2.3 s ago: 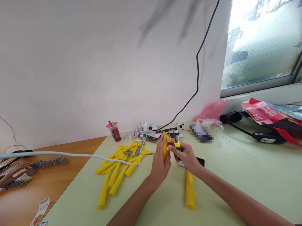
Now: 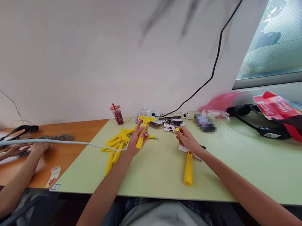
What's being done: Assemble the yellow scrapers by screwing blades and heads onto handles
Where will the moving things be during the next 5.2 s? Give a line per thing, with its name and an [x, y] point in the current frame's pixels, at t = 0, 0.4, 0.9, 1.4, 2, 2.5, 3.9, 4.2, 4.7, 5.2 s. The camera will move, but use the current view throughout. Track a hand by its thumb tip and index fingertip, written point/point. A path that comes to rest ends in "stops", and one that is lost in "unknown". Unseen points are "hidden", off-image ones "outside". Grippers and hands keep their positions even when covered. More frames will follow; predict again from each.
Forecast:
yellow plastic scraper: [143, 130] [142, 131] [137, 128] [146, 133] [152, 137] [152, 138] [156, 142] [158, 145] stops
green and yellow screwdriver: [177, 131] [172, 127] [169, 129] [171, 125] [171, 125] [181, 130] [177, 127] [178, 126] [176, 127] [176, 128]
left hand: [147, 126]/[143, 118] [145, 126]/[140, 119] [140, 124]/[135, 117] [148, 129]/[144, 124] [155, 133]/[153, 128] [156, 134]/[153, 128] [161, 139]/[160, 132] [163, 142]/[164, 134] stops
right hand: [172, 131]/[175, 133] [169, 129]/[170, 128] [168, 129]/[167, 129] [170, 125]/[171, 123] [169, 124]/[173, 123] [177, 122]/[181, 122] [177, 119]/[182, 121] [178, 118]/[183, 120] [177, 119]/[183, 121] [175, 120]/[181, 122]

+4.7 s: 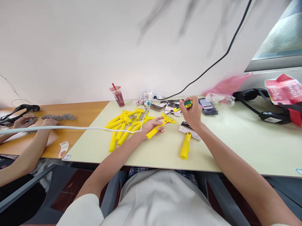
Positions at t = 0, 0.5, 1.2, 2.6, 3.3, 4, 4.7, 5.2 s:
green and yellow screwdriver: [178, 109] [178, 110] [170, 103] [166, 97] [164, 97] [163, 99] [161, 102] [161, 103]
left hand: [164, 123]/[165, 117] [164, 124]/[165, 117] [164, 121]/[162, 116] [161, 118]/[160, 112] [160, 118]/[160, 110] [161, 118]/[158, 112] stops
right hand: [180, 100]/[186, 103] [178, 101]/[184, 104] [166, 96]/[174, 98] [159, 90]/[169, 91] [158, 90]/[168, 91] [158, 94]/[164, 94] [156, 96]/[162, 95] [156, 97]/[161, 97]

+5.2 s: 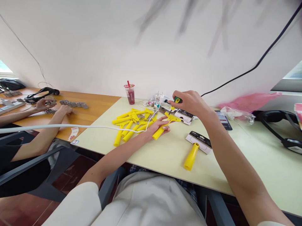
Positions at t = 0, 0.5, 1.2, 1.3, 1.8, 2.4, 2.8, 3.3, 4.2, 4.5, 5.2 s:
left hand: [170, 122]/[168, 117] [169, 123]/[167, 117] [171, 127]/[166, 120] [171, 127]/[165, 120] [170, 125]/[165, 119] [170, 125]/[165, 118] [170, 125]/[165, 118] [169, 124]/[164, 118] stops
right hand: [170, 101]/[174, 101] [172, 103]/[172, 102] [169, 105]/[170, 103] [168, 105]/[170, 104] [169, 104]/[172, 103] [170, 104]/[171, 103] [168, 104]/[169, 104] [168, 104]/[169, 104] [167, 106]/[169, 104] stops

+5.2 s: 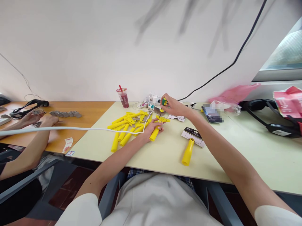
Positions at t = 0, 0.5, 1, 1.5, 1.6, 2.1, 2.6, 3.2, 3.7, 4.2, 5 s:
green and yellow screwdriver: [162, 108] [162, 109] [161, 108] [162, 110] [162, 110] [163, 108] [163, 104] [147, 99] [145, 104] [145, 105] [174, 98]
right hand: [160, 107]/[161, 102] [160, 108]/[159, 101] [161, 110]/[159, 102] [157, 110]/[161, 103] [157, 110]/[161, 103] [161, 106]/[162, 103] [162, 102]/[162, 98] [147, 99]/[147, 97] [144, 103]/[144, 102] [143, 104]/[144, 103] [171, 96]/[175, 93]

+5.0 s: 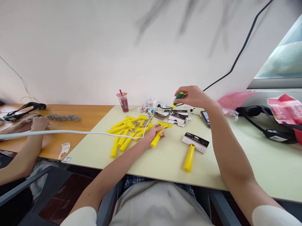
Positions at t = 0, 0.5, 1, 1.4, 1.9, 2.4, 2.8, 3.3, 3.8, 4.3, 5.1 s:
green and yellow screwdriver: [175, 104] [176, 110] [173, 111] [172, 112] [172, 112] [172, 112] [173, 112] [170, 113] stops
right hand: [172, 101]/[176, 99] [173, 108]/[176, 105] [171, 110]/[173, 107] [170, 111]/[172, 108] [171, 111]/[172, 108] [169, 112]/[174, 109] [167, 110]/[173, 109] [166, 113]/[169, 111] [166, 112]/[169, 108] [166, 111]/[168, 109] [168, 112]/[167, 108]

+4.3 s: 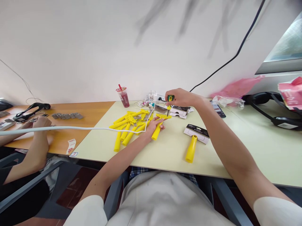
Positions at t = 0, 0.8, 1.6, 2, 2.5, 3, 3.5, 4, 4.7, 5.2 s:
right hand: [166, 104]/[168, 102] [169, 104]/[167, 100] [162, 106]/[165, 102] [168, 106]/[167, 101] [168, 105]/[171, 104] [166, 105]/[172, 103] [166, 107]/[171, 103] [168, 107]/[173, 103] [167, 108]/[172, 104] [166, 109]/[175, 107]

